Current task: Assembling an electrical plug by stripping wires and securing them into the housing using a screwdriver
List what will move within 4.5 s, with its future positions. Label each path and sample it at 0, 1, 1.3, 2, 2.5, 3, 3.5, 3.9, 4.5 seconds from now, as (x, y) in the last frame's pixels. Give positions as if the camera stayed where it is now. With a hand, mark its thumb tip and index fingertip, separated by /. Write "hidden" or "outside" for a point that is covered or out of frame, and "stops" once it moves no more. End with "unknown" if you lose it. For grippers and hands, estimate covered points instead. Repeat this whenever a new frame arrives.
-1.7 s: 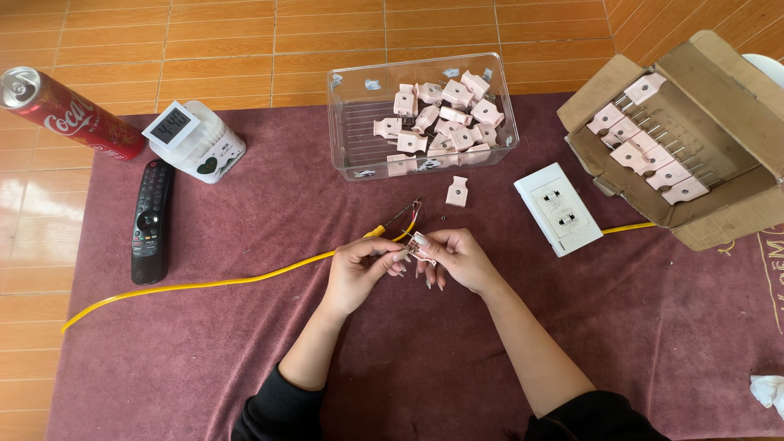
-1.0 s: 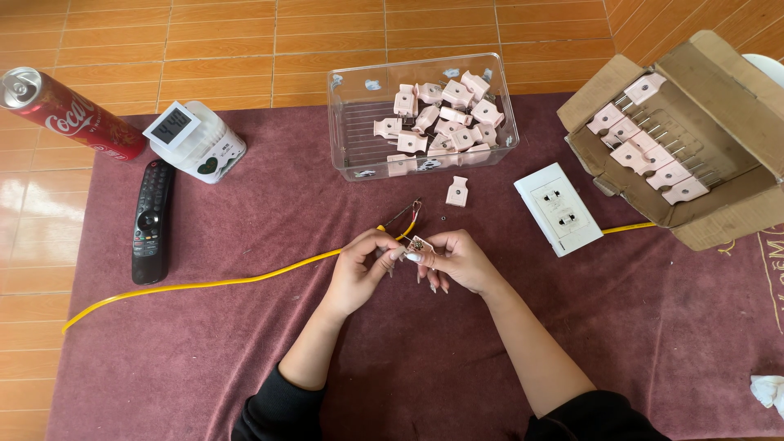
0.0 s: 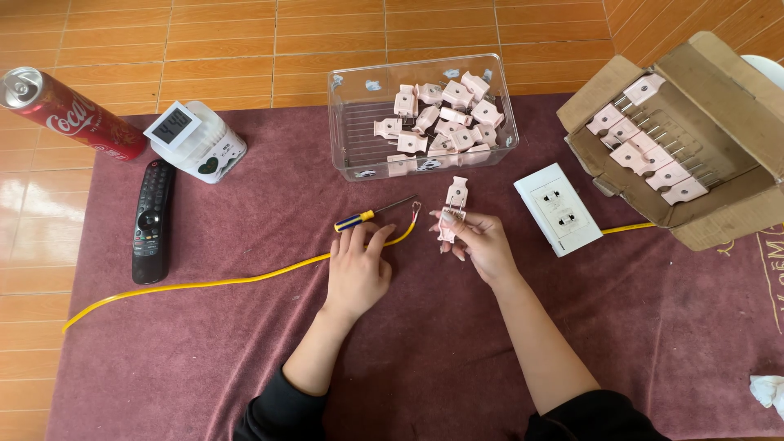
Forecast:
pink plug body with metal prongs: (451, 224) (455, 216) (457, 215) (455, 216) (453, 217) (454, 216) (452, 217) (454, 217) (462, 208)
yellow and blue screwdriver: (369, 214) (368, 218) (376, 221) (395, 244) (395, 240) (395, 238) (394, 241) (394, 240) (408, 250)
left hand: (377, 260)/(390, 229) (364, 235)/(365, 214) (369, 229)/(375, 214) (392, 250)/(397, 239) (398, 249)/(393, 220) (396, 248)/(394, 223) (403, 250)/(387, 216) (393, 243)/(385, 214) (410, 257)/(414, 231)
right hand: (448, 216)/(439, 212) (448, 212)/(449, 209) (451, 214)/(454, 209) (448, 218)/(453, 211) (448, 218)/(452, 210) (450, 216)/(453, 208) (446, 218)/(448, 210) (448, 216)/(450, 209) (459, 205)/(459, 196)

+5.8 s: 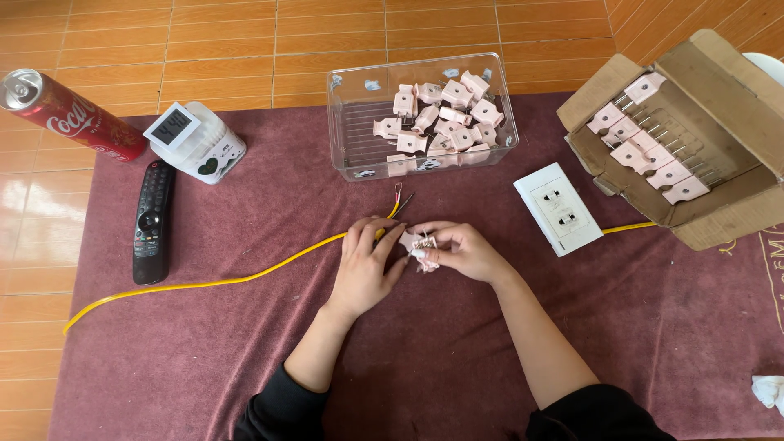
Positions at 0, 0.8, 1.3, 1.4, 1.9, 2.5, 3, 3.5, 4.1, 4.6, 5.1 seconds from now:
pink plug body with metal prongs: (425, 251) (442, 227) (439, 228) (440, 228) (439, 228) (443, 224) (429, 239) (429, 240) (430, 243) (431, 232) (414, 247)
pink plug cover: (410, 241) (424, 259) (425, 260) (422, 263) (427, 262) (420, 255) (414, 255) (393, 241) (410, 253) (398, 248) (408, 251)
left hand: (405, 259)/(405, 226) (415, 269)/(411, 257) (419, 269)/(421, 256) (411, 262)/(417, 255) (421, 271)/(425, 259) (412, 262)/(418, 246) (412, 263)/(411, 232) (392, 244)/(386, 227) (421, 272)/(413, 236) (418, 271)/(391, 231) (419, 270)/(412, 238)
right hand: (421, 253)/(417, 244) (438, 227)/(434, 222) (434, 229)/(431, 223) (434, 229)/(431, 223) (434, 229)/(431, 223) (435, 225)/(433, 218) (425, 244)/(419, 235) (426, 242)/(417, 237) (432, 239)/(422, 246) (427, 231)/(420, 229) (411, 261)/(405, 242)

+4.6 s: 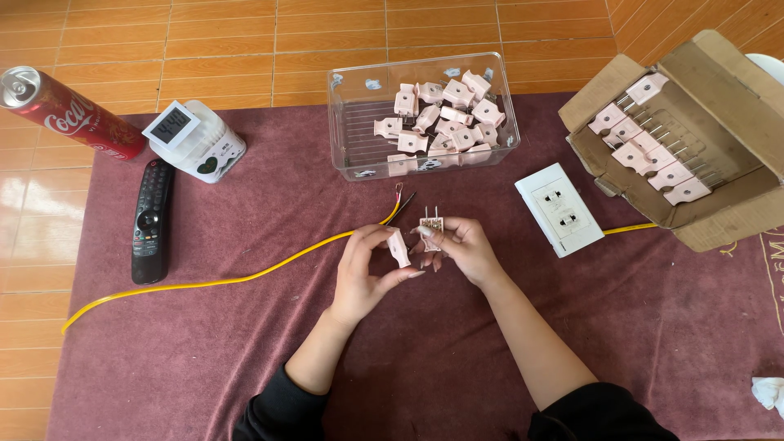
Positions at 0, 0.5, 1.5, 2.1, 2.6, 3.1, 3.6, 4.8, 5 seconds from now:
pink plug body with metal prongs: (431, 232) (414, 246) (398, 257) (431, 213) (463, 202) (474, 208) (462, 211) stops
pink plug cover: (398, 247) (408, 251) (392, 255) (431, 214) (463, 203) (474, 209) (462, 213) stops
yellow and blue screwdriver: (398, 212) (398, 212) (398, 212) (389, 222) (387, 230) (391, 232) (374, 263) (399, 247) (402, 248)
left hand: (418, 270)/(392, 230) (419, 270)/(413, 237) (412, 269)/(399, 234) (391, 256)/(400, 224) (377, 258)/(384, 225) (394, 245)/(390, 228) (380, 251)/(375, 258) (397, 258)/(400, 240) (401, 258)/(404, 242)
right hand: (427, 231)/(420, 228) (411, 261)/(405, 241) (410, 277)/(397, 256) (433, 226)/(432, 215) (463, 209)/(458, 206) (473, 215)/(468, 214) (458, 224)/(460, 215) stops

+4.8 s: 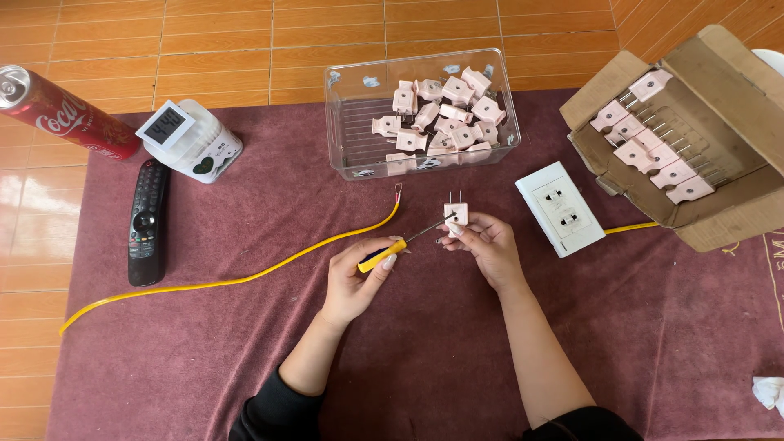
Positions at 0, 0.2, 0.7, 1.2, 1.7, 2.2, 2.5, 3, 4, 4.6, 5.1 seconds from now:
pink plug body with metal prongs: (456, 216) (456, 216) (456, 216) (455, 215) (460, 218) (474, 209) (460, 216) (445, 227) (456, 224) (461, 220) (468, 218)
pink plug cover: (456, 216) (456, 216) (456, 216) (455, 215) (460, 218) (474, 210) (460, 217) (446, 228) (458, 224) (461, 220) (468, 218)
yellow and blue screwdriver: (397, 247) (399, 249) (402, 249) (401, 247) (403, 250) (391, 246) (380, 238) (383, 241) (376, 240) (382, 243) (385, 245)
left hand: (394, 258)/(398, 241) (398, 259)/(402, 242) (399, 261)/(404, 244) (399, 258)/(403, 244) (401, 260)/(404, 245) (390, 248)/(390, 242) (375, 237)/(380, 232) (383, 242)/(386, 234) (369, 241)/(374, 233) (379, 246)/(382, 237) (382, 248)/(385, 239)
right hand: (456, 229)/(453, 219) (457, 228)/(454, 219) (458, 227)/(455, 219) (456, 228)/(454, 219) (463, 220)/(458, 216) (480, 209)/(469, 208) (462, 221)/(458, 214) (449, 231)/(440, 227) (459, 225)/(449, 219) (457, 222)/(457, 220) (465, 216)/(466, 219)

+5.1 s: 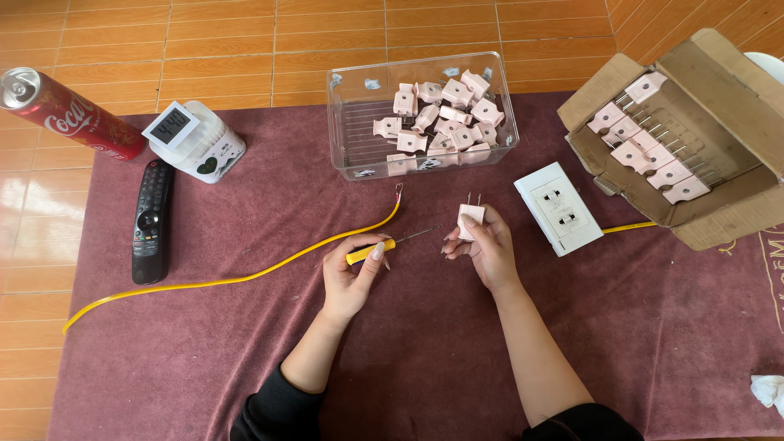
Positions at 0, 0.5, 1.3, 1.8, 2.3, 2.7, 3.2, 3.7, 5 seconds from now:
pink plug body with metal prongs: (470, 219) (468, 211) (477, 214) (479, 219) (477, 221) (475, 223) (475, 212) (461, 208) (457, 209)
pink plug cover: (470, 219) (468, 212) (475, 215) (476, 220) (475, 223) (473, 224) (474, 213) (461, 210) (455, 211)
yellow and blue screwdriver: (387, 245) (391, 245) (400, 246) (406, 248) (407, 250) (407, 250) (391, 240) (405, 251) (399, 243)
left hand: (385, 248)/(387, 239) (389, 250)/(390, 239) (400, 255)/(399, 243) (402, 257)/(409, 243) (401, 259)/(410, 245) (403, 260)/(410, 246) (383, 248)/(391, 236) (404, 263)/(408, 248) (385, 242)/(374, 211)
right hand: (467, 217)/(468, 220) (460, 218)/(462, 211) (488, 211)/(464, 210) (492, 219)/(465, 216) (491, 225)/(464, 219) (486, 223)/(460, 220) (479, 214)/(470, 214) (455, 224)/(461, 209) (448, 224)/(459, 205)

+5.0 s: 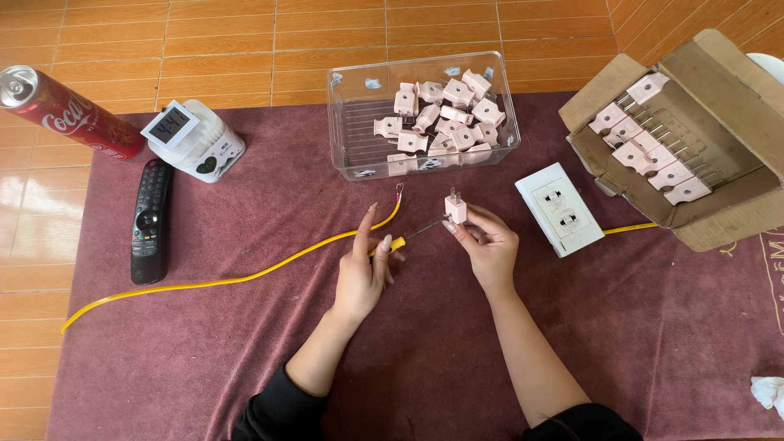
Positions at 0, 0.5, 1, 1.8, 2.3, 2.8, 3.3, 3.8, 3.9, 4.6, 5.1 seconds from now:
left hand: (385, 241)/(373, 210) (406, 250)/(367, 206) (378, 236)/(352, 202) (395, 243)/(364, 204) (384, 238)/(349, 201) (392, 244)/(367, 205) (402, 248)/(387, 213) (395, 249)/(410, 240) (405, 252)/(406, 233) (408, 250)/(410, 232) (400, 253)/(406, 238)

